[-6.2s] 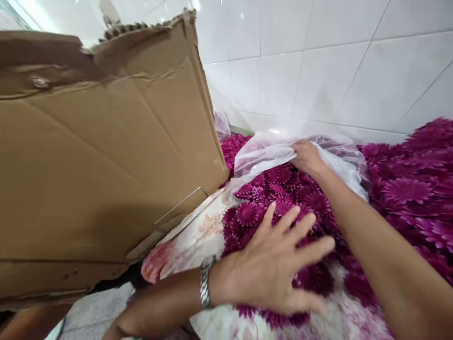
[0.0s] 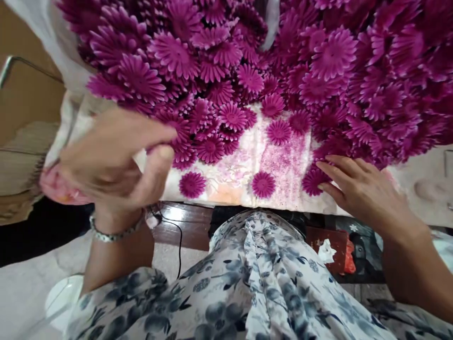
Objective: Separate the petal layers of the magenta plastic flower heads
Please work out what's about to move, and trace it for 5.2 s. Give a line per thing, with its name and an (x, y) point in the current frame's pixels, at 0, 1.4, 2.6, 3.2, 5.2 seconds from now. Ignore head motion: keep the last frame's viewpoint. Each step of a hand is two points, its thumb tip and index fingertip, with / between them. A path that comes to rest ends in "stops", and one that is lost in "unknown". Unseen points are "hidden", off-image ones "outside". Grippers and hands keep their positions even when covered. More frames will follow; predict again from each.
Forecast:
layered magenta plastic flower head: (263, 184) (263, 184) (263, 184) (268, 187) (302, 181)
small magenta plastic flower head: (192, 184) (216, 184) hidden hidden hidden
right hand: (323, 184)/(317, 165) (319, 191)/(312, 177) (276, 174)/(268, 167) (274, 186)/(266, 174) (436, 193)/(422, 188)

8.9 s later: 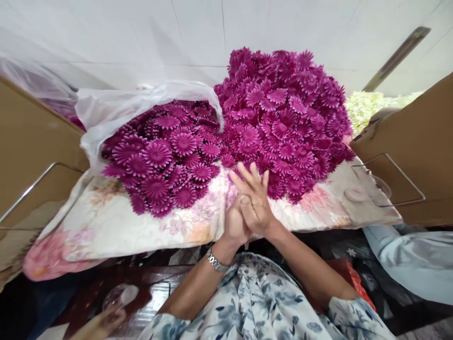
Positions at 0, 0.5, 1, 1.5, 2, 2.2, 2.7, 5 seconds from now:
layered magenta plastic flower head: hidden hidden (241, 202) (250, 210) (257, 213) (257, 213) (253, 217) (243, 203)
right hand: (242, 198)/(235, 170) (244, 190)/(235, 165) (267, 185)/(259, 177) (318, 164)/(313, 163) (332, 162)/(330, 157) (335, 157)/(336, 152) (350, 150)/(356, 154) (272, 188)/(270, 179)

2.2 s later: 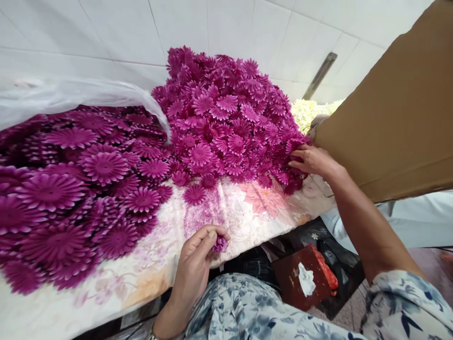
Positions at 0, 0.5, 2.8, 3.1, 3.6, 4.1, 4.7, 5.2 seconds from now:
layered magenta plastic flower head: (220, 244) (217, 250) (203, 235) (212, 229) (204, 235) (207, 238) (208, 237) (206, 245)
left hand: (219, 231)/(224, 234) (216, 236)/(223, 240) (200, 233)/(206, 217) (202, 237)/(196, 214) (203, 233)/(202, 229) (213, 241)/(214, 224) (205, 237)/(207, 221) (205, 242)/(205, 226)
right hand: (290, 161)/(291, 156) (301, 154)/(306, 157) (235, 209)/(232, 198) (214, 227)/(211, 227) (216, 240)/(208, 238) (214, 238)/(211, 241) (221, 229)/(222, 223) (230, 213)/(228, 211)

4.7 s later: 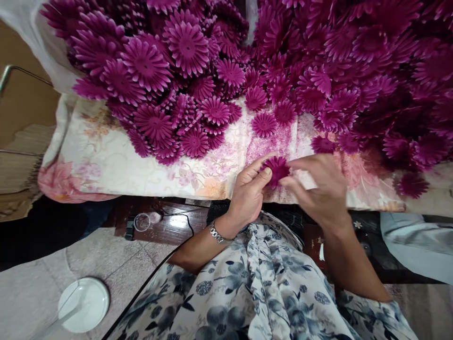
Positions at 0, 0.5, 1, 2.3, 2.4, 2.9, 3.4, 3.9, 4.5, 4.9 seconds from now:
layered magenta plastic flower head: (275, 171) (275, 177) (276, 180) (278, 178) (273, 175) (272, 175) (270, 171) (266, 170) (265, 172) (270, 175)
left hand: (278, 168)/(280, 153) (277, 174)/(278, 158) (280, 176)/(282, 161) (274, 170)/(280, 160) (272, 169)/(277, 159) (272, 168)/(277, 157) (269, 165)/(274, 154) (267, 164)/(268, 152) (266, 167)/(270, 155) (274, 170)/(277, 156)
right hand: (291, 169)/(294, 163) (307, 156)/(304, 154) (281, 170)/(280, 173) (302, 155)/(301, 157) (318, 147)/(319, 143) (283, 164)/(284, 168) (274, 173)/(277, 168) (326, 141)/(345, 119) (318, 143)/(324, 134) (267, 173)/(270, 175)

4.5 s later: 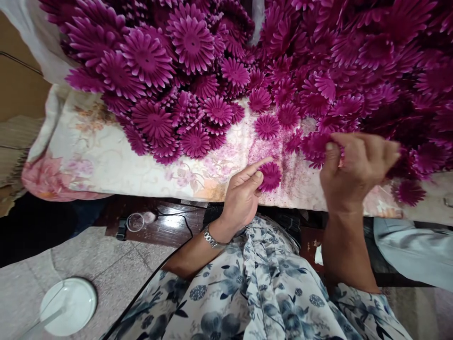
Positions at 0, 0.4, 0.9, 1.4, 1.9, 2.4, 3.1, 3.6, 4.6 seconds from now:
layered magenta plastic flower head: (269, 176) (274, 179) (273, 175) (270, 176) (273, 177) (270, 176) (267, 172) (264, 159) (263, 158)
left hand: (270, 171)/(274, 159) (278, 174)/(281, 160) (275, 171)/(278, 157) (271, 170)/(274, 158) (271, 171)/(275, 158) (273, 168)/(276, 159) (270, 166)/(271, 151) (268, 154)/(271, 140) (267, 148)/(265, 135)
right hand: (323, 148)/(330, 140) (271, 177)/(273, 179) (285, 173)/(291, 166) (332, 145)/(349, 125) (302, 156)/(302, 155) (272, 171)/(272, 174) (275, 161)/(275, 166) (267, 158)/(271, 159) (267, 149)/(268, 157)

